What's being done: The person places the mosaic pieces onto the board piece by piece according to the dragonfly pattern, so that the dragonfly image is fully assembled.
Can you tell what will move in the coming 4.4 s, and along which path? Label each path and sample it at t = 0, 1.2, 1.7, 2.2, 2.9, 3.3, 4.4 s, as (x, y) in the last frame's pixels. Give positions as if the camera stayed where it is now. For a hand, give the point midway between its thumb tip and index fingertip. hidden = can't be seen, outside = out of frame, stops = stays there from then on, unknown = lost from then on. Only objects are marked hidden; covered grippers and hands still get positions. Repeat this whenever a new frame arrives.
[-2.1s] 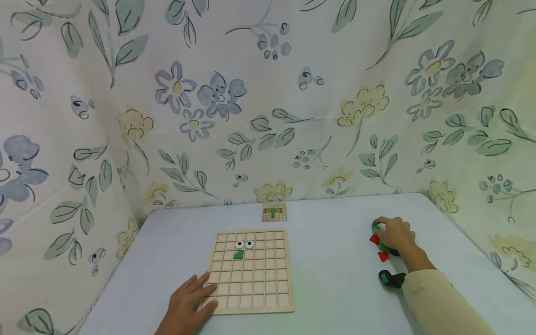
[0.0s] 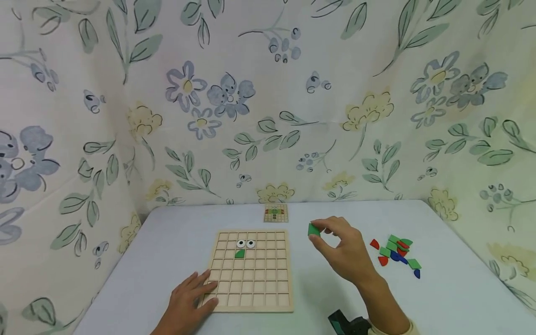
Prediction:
green quarter-circle tile: (313, 230) (259, 246) (253, 251) (250, 252) stops
right hand: (310, 232) (255, 248) (249, 252) (246, 254) (269, 245) (297, 245) (399, 223)

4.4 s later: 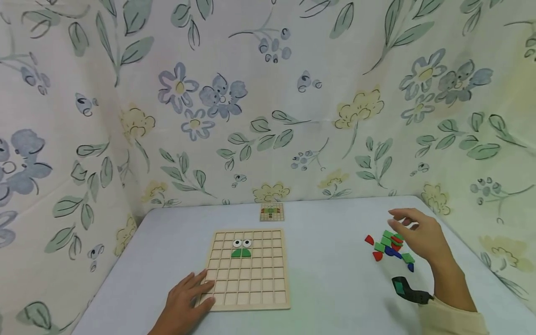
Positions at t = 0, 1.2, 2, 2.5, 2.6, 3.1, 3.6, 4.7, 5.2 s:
green quarter-circle tile: (397, 241) (398, 240) (353, 244) (340, 256) (340, 257) (339, 258) (335, 249) (302, 233) (261, 244)
right hand: (390, 218) (398, 243) (352, 241) (339, 252) (338, 253) (340, 263) (336, 254) (303, 237) (261, 248)

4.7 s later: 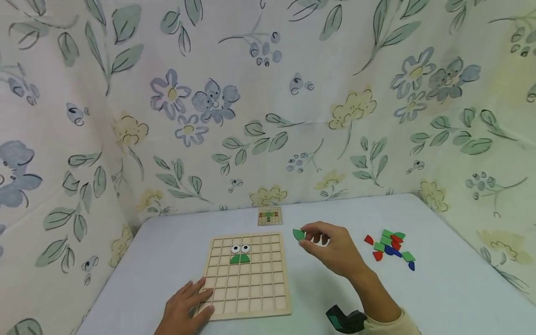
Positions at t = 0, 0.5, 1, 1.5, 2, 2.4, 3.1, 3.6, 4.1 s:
green quarter-circle tile: (299, 234) (258, 248) (239, 257) (234, 263) (233, 267) stops
right hand: (300, 239) (259, 252) (239, 260) (233, 267) (232, 271) (233, 270) (235, 272) (238, 267) (259, 251)

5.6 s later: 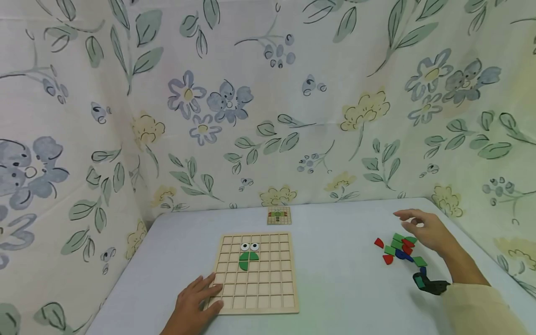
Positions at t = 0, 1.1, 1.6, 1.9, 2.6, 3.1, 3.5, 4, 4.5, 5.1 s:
green quarter-circle tile: (411, 240) (415, 244) (421, 248) (426, 249) (424, 236) (391, 232) (365, 238) (329, 248) (295, 253) (268, 260)
right hand: (400, 220) (418, 246) (421, 252) (424, 252) (420, 241) (387, 234) (360, 242) (322, 252) (289, 258) (262, 263)

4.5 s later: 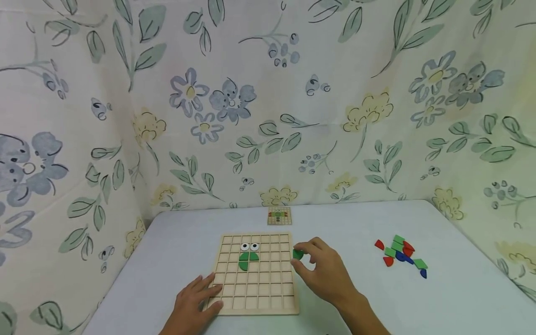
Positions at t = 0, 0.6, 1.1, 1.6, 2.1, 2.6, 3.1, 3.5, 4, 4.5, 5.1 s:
green quarter-circle tile: (297, 254) (269, 261) (258, 260) (255, 264) stops
right hand: (291, 259) (263, 264) (252, 264) (249, 267) (253, 268) (252, 267) (256, 267) (262, 259) (300, 247) (343, 237) (385, 235)

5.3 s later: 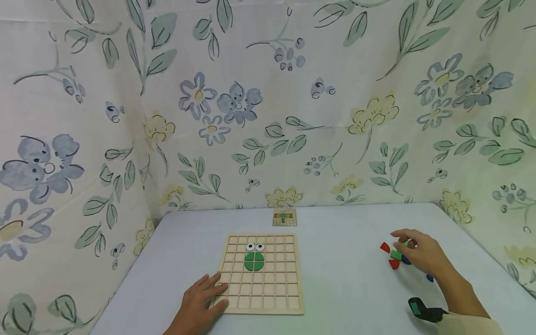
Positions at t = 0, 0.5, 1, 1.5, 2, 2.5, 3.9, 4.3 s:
green square tile: (395, 254) (396, 254) (396, 254) (399, 242) (374, 232) (336, 235) (253, 245) (245, 248)
right hand: (394, 242) (401, 257) (399, 258) (400, 247) (376, 238) (336, 239) (251, 247) (244, 249)

